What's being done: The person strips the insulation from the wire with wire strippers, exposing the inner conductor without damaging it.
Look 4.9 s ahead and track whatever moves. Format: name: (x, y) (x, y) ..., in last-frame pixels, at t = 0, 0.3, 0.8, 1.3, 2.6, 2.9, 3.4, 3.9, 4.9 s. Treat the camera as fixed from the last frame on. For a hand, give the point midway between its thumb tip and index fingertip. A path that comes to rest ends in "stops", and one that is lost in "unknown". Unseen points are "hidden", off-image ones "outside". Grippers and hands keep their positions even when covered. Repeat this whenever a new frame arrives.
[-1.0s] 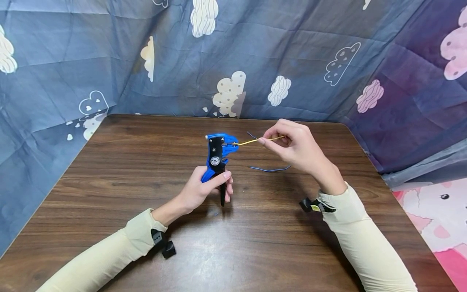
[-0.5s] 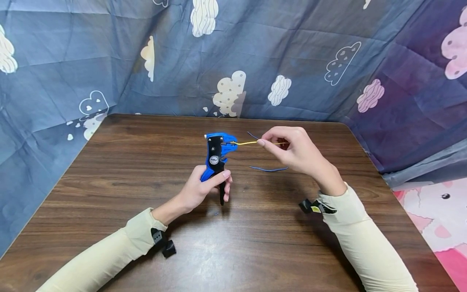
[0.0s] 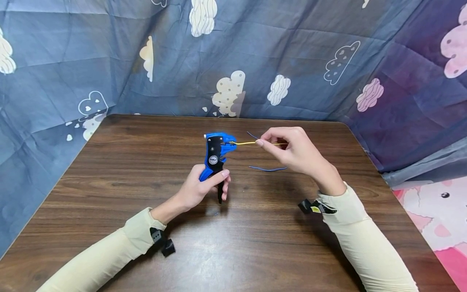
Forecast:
blue and black wire stripper: (215, 159) (217, 160) (217, 162) (217, 162) (212, 158) (209, 157) (205, 155) (206, 155) (211, 160)
yellow wire: (282, 144) (284, 145) (287, 146) (284, 146) (280, 150) (278, 152) (275, 155) (274, 152) (279, 147)
left hand: (236, 177) (236, 177) (235, 180) (234, 181) (229, 178) (226, 178) (220, 180) (225, 179) (235, 180)
right hand: (266, 146) (268, 148) (273, 150) (271, 151) (267, 152) (263, 153) (260, 154) (259, 152) (265, 147)

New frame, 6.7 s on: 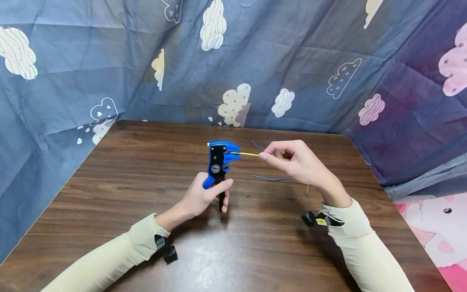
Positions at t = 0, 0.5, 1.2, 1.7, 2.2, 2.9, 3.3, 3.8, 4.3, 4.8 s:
left hand: (237, 188) (234, 189) (228, 190) (227, 187) (240, 190) (238, 187) (237, 186) (235, 187) stops

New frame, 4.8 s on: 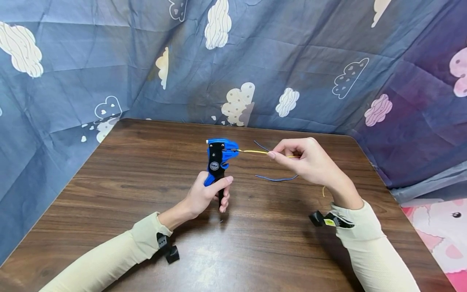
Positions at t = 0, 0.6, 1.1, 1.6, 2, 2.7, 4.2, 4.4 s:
blue and black wire stripper: (216, 165) (213, 161) (212, 157) (211, 154) (210, 152) (214, 156) (220, 160) (219, 161)
yellow wire: (293, 157) (292, 157) (331, 140) (312, 145) (300, 150) (288, 160) (282, 169) (282, 169)
blue wire: (265, 148) (265, 148) (265, 148) (265, 148) (265, 148) (265, 148) (274, 157) (276, 153)
right hand: (279, 158) (279, 158) (309, 141) (298, 144) (288, 151) (279, 159) (285, 158) (286, 154)

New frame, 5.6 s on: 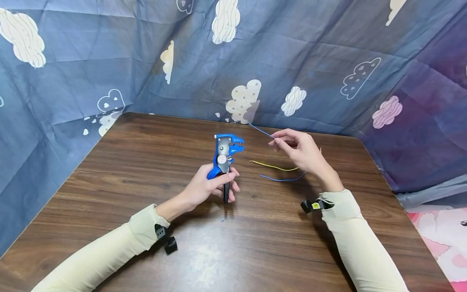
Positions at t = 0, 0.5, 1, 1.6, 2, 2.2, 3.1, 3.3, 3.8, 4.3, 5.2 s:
blue and black wire stripper: (224, 160) (222, 157) (219, 156) (219, 156) (218, 156) (218, 157) (216, 158) (215, 157) (211, 154) (214, 157) (216, 159)
blue wire: (274, 139) (266, 146) (265, 143) (268, 144) (263, 145) (264, 145) (267, 146) (269, 148) (268, 150) (265, 147) hidden
left hand: (244, 174) (241, 173) (238, 172) (239, 173) (238, 175) (238, 175) (233, 177) (233, 177) (227, 178) (235, 177) (238, 177)
right hand: (281, 140) (277, 146) (277, 143) (278, 144) (276, 145) (276, 145) (275, 147) stops

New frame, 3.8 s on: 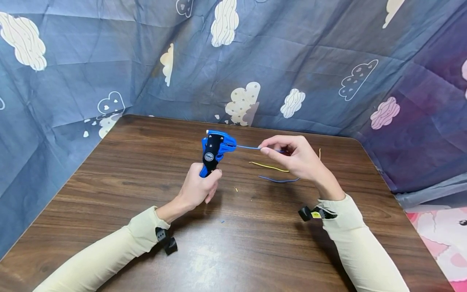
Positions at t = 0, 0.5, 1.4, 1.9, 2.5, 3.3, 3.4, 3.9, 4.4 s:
left hand: (227, 179) (234, 178) (238, 178) (237, 180) (235, 182) (232, 184) (232, 184) (228, 179) (228, 180)

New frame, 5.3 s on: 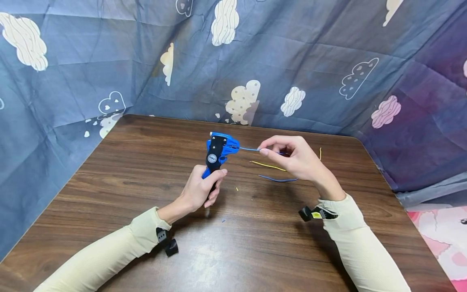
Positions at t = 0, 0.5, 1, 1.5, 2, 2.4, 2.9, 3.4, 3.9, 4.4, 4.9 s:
left hand: (229, 180) (230, 180) (237, 181) (240, 185) (236, 184) (234, 184) (237, 183) (236, 184) (233, 183) (227, 184) (235, 186)

